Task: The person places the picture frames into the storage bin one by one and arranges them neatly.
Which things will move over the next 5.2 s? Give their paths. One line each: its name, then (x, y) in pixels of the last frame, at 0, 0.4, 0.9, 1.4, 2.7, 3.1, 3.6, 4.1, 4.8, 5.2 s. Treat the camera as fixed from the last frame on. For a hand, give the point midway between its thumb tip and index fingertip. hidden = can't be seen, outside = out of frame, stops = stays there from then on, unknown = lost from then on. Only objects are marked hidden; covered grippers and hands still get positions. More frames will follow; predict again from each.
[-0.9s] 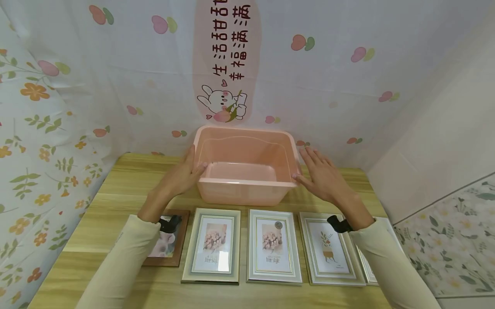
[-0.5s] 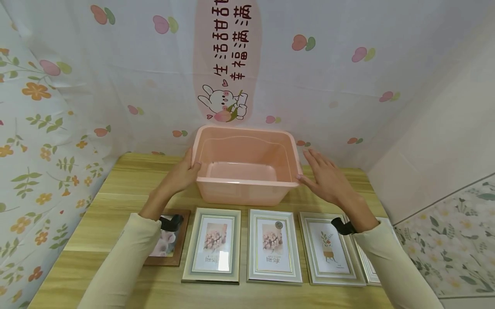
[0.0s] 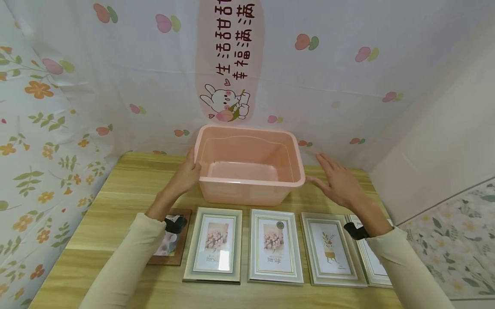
right hand: (317, 167) (326, 174) (335, 187) (351, 196) (365, 212) (372, 214) (377, 219) (382, 220) (387, 222) (389, 223)

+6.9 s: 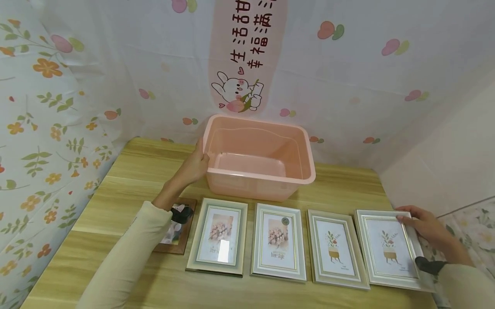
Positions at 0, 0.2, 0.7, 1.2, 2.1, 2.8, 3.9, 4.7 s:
white picture frame with potted plant print: (390, 248) (391, 248) (392, 245) (392, 231) (390, 194) (384, 173) (374, 141) (359, 128)
right hand: (399, 216) (400, 213) (405, 208) (411, 195) (423, 169) (420, 154) (419, 124) (406, 110)

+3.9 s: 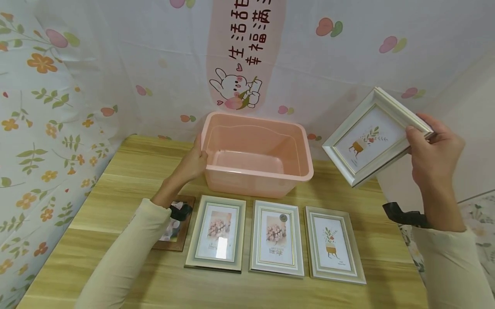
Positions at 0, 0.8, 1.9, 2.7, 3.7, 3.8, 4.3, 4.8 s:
white picture frame with potted plant print: (371, 137) (357, 125) (323, 127) (305, 138) (293, 148) (293, 149) (290, 151) (286, 152)
right hand: (415, 121) (403, 107) (365, 111) (337, 123) (310, 133) (308, 134) (303, 143) (303, 143)

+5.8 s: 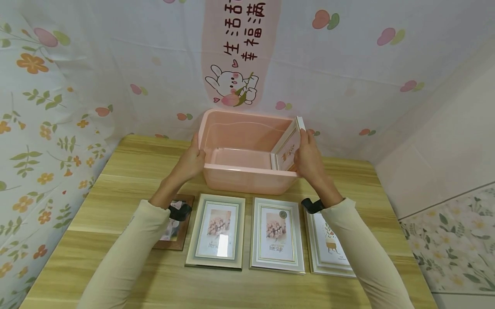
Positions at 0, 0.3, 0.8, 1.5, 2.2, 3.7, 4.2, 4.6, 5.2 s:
right hand: (304, 140) (302, 138) (307, 137) (327, 153) (332, 177) (335, 211) (336, 213) (341, 211) (347, 206)

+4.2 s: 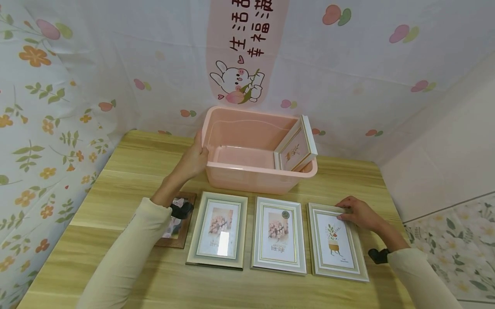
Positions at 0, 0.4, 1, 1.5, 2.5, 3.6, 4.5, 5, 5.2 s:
beige picture frame with potted plant print: (336, 240) (338, 239) (342, 240) (345, 240) (349, 228) (343, 199) (339, 181) (330, 163) (326, 157)
right hand: (340, 214) (345, 213) (352, 208) (356, 212) (365, 201) (372, 177) (368, 153) (364, 136) (361, 128)

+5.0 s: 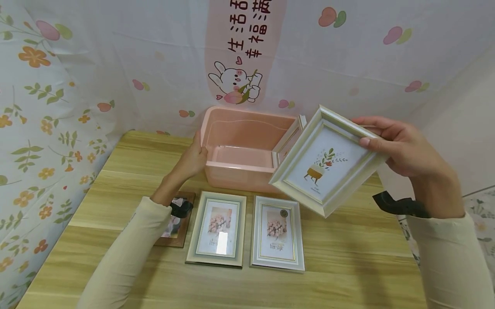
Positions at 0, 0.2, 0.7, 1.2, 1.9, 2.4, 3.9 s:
beige picture frame with potted plant print: (327, 160) (322, 155) (309, 135) (300, 118) (293, 124) (291, 131) (286, 142)
right hand: (359, 134) (357, 127) (346, 109) (339, 95) (322, 107) (316, 115) (302, 129)

